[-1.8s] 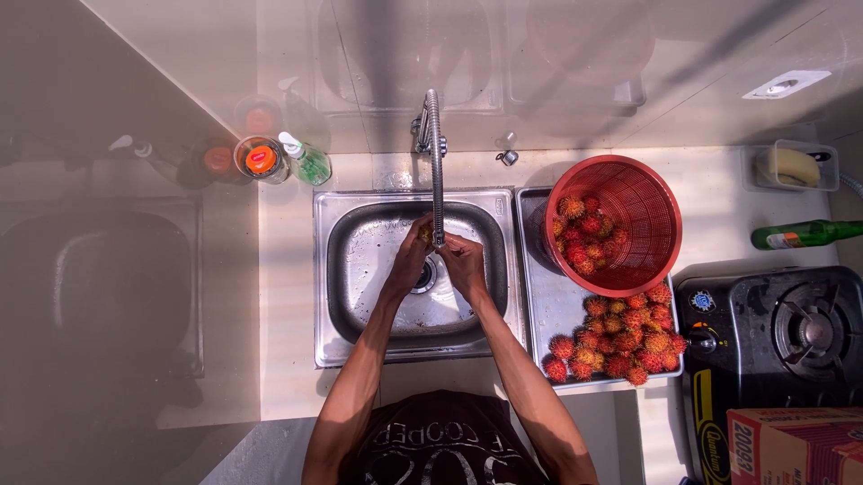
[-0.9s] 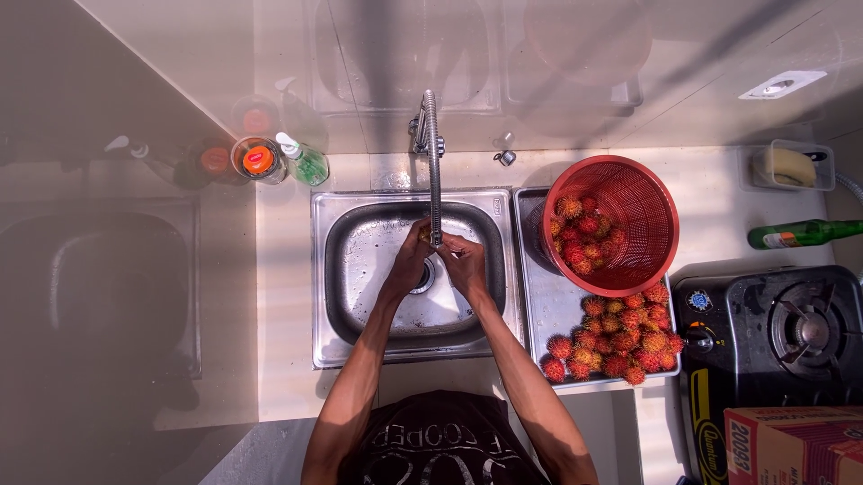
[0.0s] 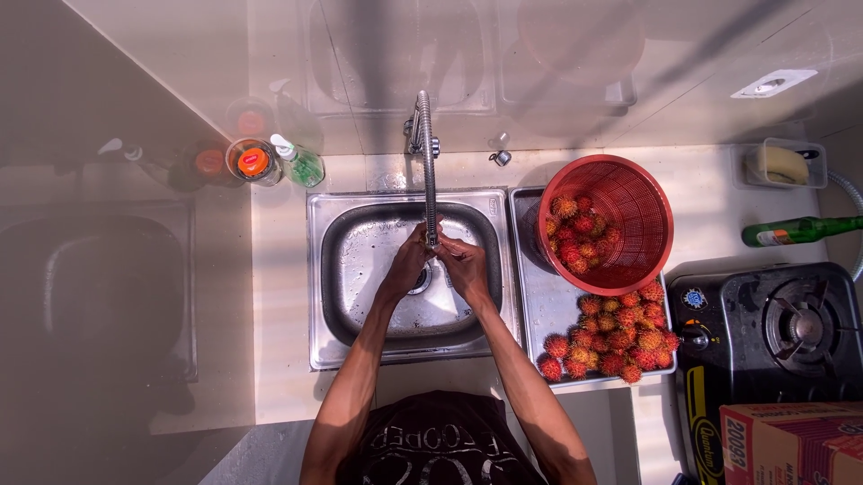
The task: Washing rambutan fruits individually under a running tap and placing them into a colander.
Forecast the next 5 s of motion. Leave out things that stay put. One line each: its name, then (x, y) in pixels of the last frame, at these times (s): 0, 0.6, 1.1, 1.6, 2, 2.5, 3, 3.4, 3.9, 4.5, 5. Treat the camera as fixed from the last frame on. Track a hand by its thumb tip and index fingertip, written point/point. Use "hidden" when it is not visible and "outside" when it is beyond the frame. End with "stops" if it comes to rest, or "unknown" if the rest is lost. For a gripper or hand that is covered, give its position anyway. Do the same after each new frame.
left hand: (427, 243)/(442, 219) (414, 224)/(432, 230) (426, 228)/(436, 224) (418, 236)/(432, 224) (418, 236)/(427, 215) (420, 233)/(427, 210) (417, 237)/(424, 217) (414, 237)/(424, 220) (416, 237)/(425, 222) (423, 225)/(438, 232) (416, 233)/(420, 214)
right hand: (434, 244)/(435, 230) (426, 257)/(431, 239) (430, 251)/(433, 224) (426, 251)/(439, 212) (426, 243)/(434, 216) (423, 239)/(431, 210) (424, 241)/(432, 212) (424, 242)/(428, 212) (422, 242)/(427, 215) (437, 230)/(433, 253) (421, 231)/(420, 236)

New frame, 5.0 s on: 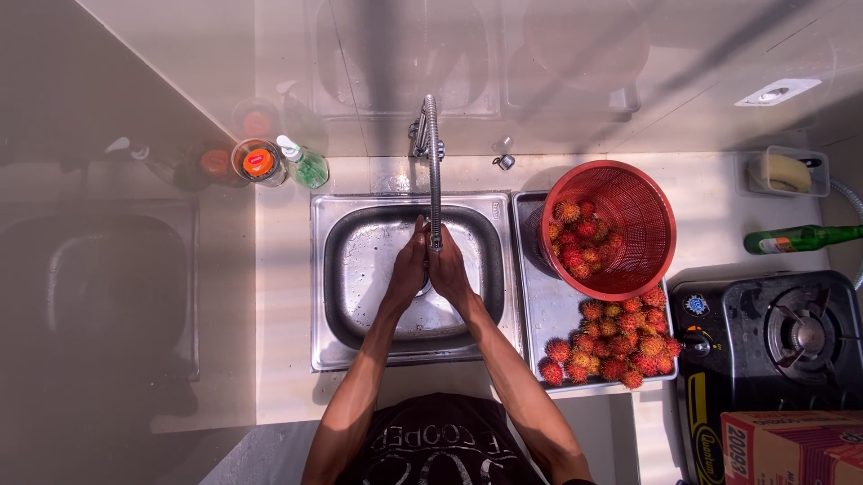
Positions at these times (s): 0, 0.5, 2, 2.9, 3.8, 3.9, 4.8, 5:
left hand: (419, 235)/(424, 217) (417, 237)/(417, 219) (417, 226)/(434, 220) (428, 232)/(435, 221) (446, 252)/(433, 243) (437, 251)/(432, 245) (428, 248)/(424, 240) (416, 244)/(412, 231)
right hand: (426, 233)/(424, 238) (417, 242)/(422, 246) (418, 263)/(443, 210) (427, 256)/(439, 227) (432, 253)/(435, 234) (427, 256)/(429, 242) (442, 222)/(423, 239) (419, 240)/(420, 238)

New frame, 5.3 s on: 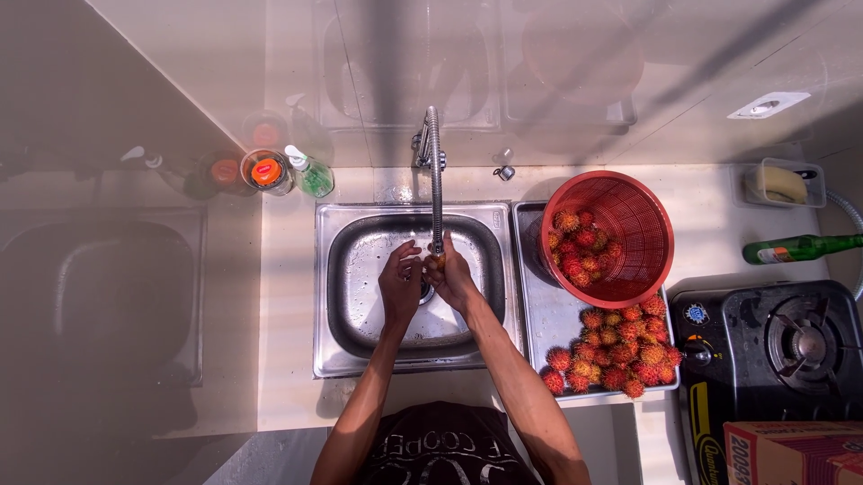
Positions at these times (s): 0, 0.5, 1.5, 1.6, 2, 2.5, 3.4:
yellowish-red rambutan: (434, 261) (445, 257) (440, 277) (442, 279) (443, 279) (438, 275) (470, 272)
left hand: (416, 261)/(412, 243) (418, 278)/(409, 260) (441, 273)/(432, 269) (442, 276)/(436, 272) (439, 280)/(422, 265) (442, 285)/(421, 259) (447, 297)/(426, 265)
right hand: (446, 232)/(431, 252) (442, 259)/(447, 244) (460, 292)/(483, 263) (458, 303)/(453, 280) (462, 299)/(464, 273) (454, 284)/(466, 257) (463, 282)/(468, 262)

